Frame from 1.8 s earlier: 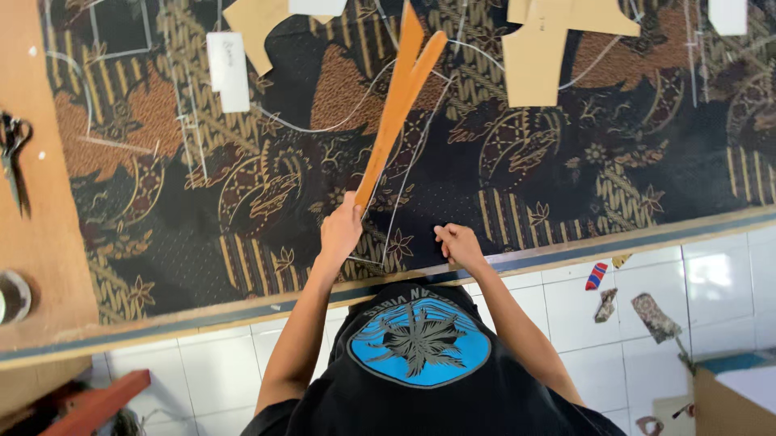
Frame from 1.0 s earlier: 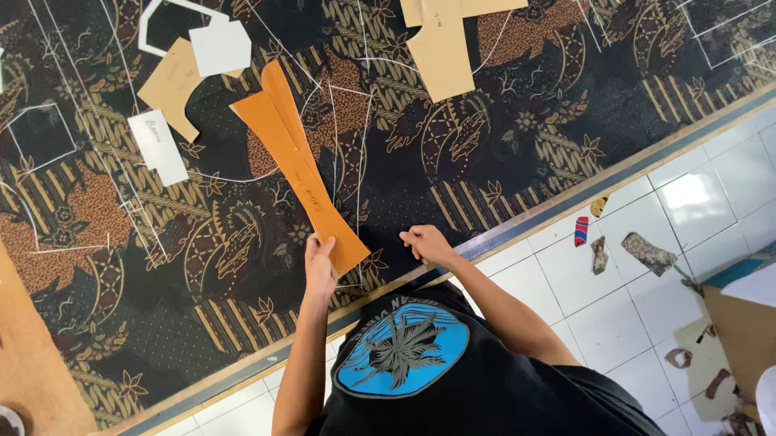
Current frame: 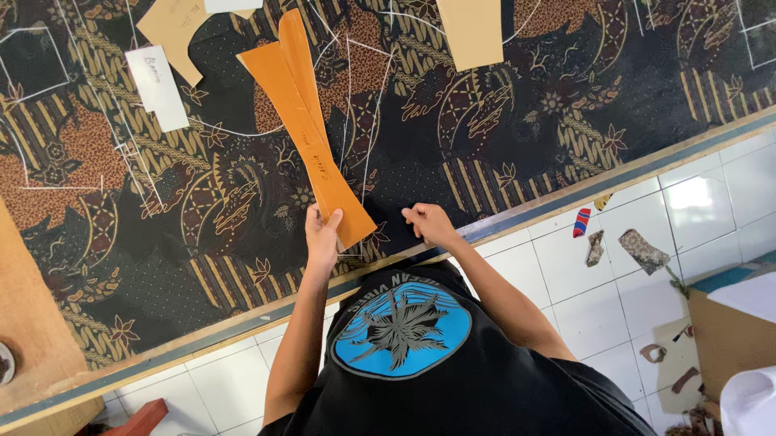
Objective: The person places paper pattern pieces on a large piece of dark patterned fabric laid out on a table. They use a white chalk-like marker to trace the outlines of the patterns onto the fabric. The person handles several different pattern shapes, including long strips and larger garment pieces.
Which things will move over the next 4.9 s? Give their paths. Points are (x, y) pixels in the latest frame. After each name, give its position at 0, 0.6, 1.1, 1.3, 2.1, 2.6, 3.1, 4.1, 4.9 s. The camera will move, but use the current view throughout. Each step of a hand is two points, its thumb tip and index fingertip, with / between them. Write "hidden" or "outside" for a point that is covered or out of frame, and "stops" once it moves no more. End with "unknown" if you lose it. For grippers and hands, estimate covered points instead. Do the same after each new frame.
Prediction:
orange flared pattern piece: (307, 145) (276, 152) (279, 164) (280, 171) (282, 171) (289, 161) (326, 122) (543, 60) outside
narrow orange pattern strip: (304, 82) (285, 107) (289, 122) (290, 132) (291, 130) (288, 109) (318, 152) (328, 103) (307, 100)
white tailor's chalk: hidden (392, 184) (371, 171) (364, 167) (351, 162) hidden hidden hidden hidden
left hand: (338, 210)/(331, 203) (287, 214)/(283, 211) (285, 217)/(284, 216) (286, 218)/(285, 218) (287, 219)/(286, 219) (305, 219)/(301, 217) (337, 217)/(340, 210) (356, 187)/(346, 163) (363, 175)/(345, 164)
right hand: (404, 210)/(409, 225) (395, 187)/(391, 174) (371, 173)/(369, 171) (364, 170)/(361, 166) (357, 162)/(350, 158) (395, 212)/(400, 221) (393, 202)/(396, 205) (563, 156)/(562, 155) outside

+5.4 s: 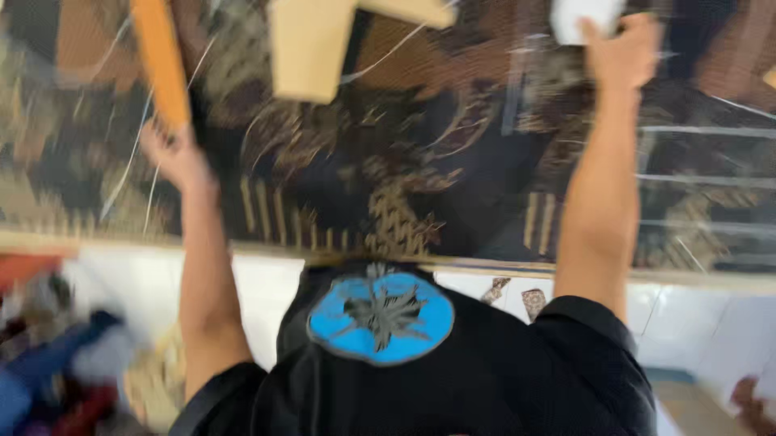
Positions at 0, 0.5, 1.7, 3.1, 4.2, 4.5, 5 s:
white cuff pattern with clipped corners: (586, 17) (402, 134) (82, 220) (146, 214) stops
left hand: (184, 125)/(145, 117) (256, 256)/(250, 246) (171, 184)/(177, 182) (199, 201)/(193, 201) stops
right hand: (590, 27)/(627, 19) (452, 144)/(452, 145) (294, 183)/(300, 191) (302, 199)/(313, 201) stops

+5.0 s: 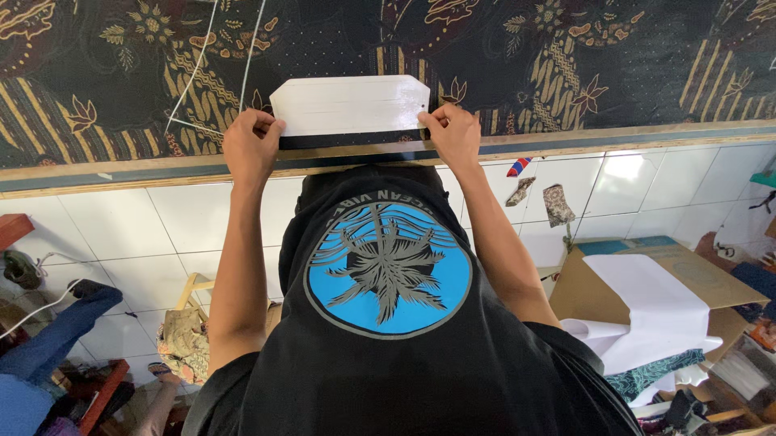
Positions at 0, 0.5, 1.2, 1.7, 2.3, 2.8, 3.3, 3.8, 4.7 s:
left hand: (281, 122)/(272, 124) (280, 122)/(272, 124) (282, 121)/(273, 125) (279, 120)/(272, 123) (282, 122)/(273, 125) (283, 121)/(274, 124) (284, 123)/(276, 124) (361, 136)/(361, 119) (391, 158)/(392, 123)
right hand: (422, 115)/(432, 120) (422, 115)/(432, 120) (422, 114)/(432, 120) (422, 114)/(431, 119) (424, 114)/(432, 118) (424, 114)/(433, 118) (425, 114)/(434, 116) (445, 114)/(450, 100) (359, 81)/(360, 78)

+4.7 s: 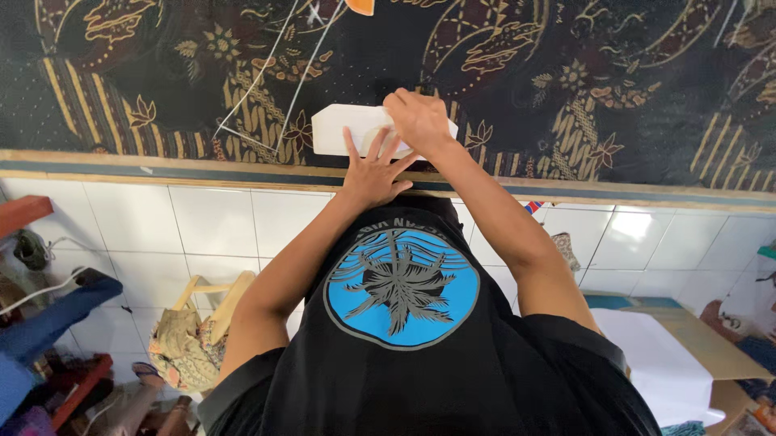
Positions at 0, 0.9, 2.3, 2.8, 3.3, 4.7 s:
left hand: (411, 185)/(415, 153) (408, 178)/(419, 151) (394, 163)/(404, 144) (356, 152)/(374, 138) (344, 150)/(360, 136) (400, 181)/(392, 148)
right hand: (389, 113)/(391, 110) (440, 116)/(439, 116) (449, 180)/(453, 172) (377, 164)/(374, 159) (454, 158)/(446, 157) (339, 108)/(333, 105)

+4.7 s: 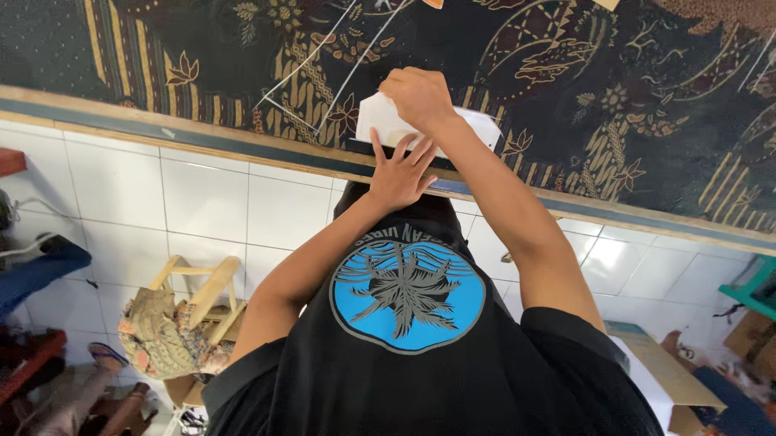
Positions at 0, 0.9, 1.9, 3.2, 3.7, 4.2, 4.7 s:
white cuff pattern with clipped corners: (427, 128) (430, 126) (441, 171) (498, 193) (523, 200) (525, 175) (492, 129)
left hand: (435, 177)/(434, 143) (438, 182)/(439, 140) (385, 170)/(379, 163) (451, 192)/(452, 185) (469, 182)/(478, 179) (459, 164)/(457, 170) (417, 132)/(410, 121)
right hand: (390, 93)/(383, 90) (357, 132)/(358, 127) (498, 198)/(501, 186) (543, 215)/(544, 212) (573, 220)/(574, 211) (590, 198)/(591, 196) (575, 147)/(576, 149)

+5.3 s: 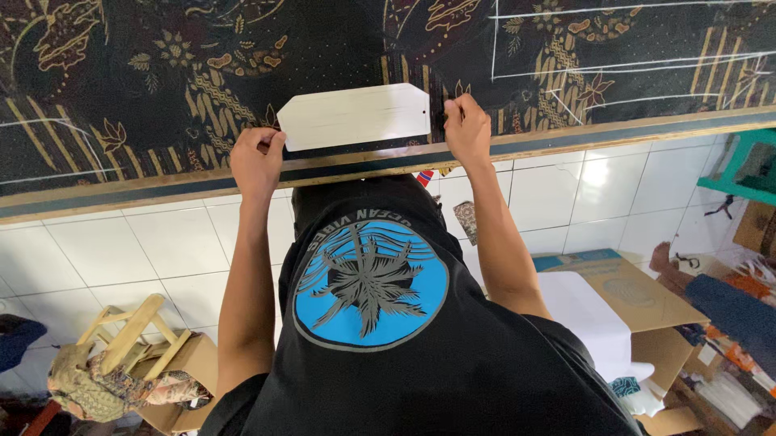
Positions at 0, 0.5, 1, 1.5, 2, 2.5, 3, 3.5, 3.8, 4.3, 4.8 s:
right hand: (444, 103)/(449, 115) (427, 118)/(435, 122) stops

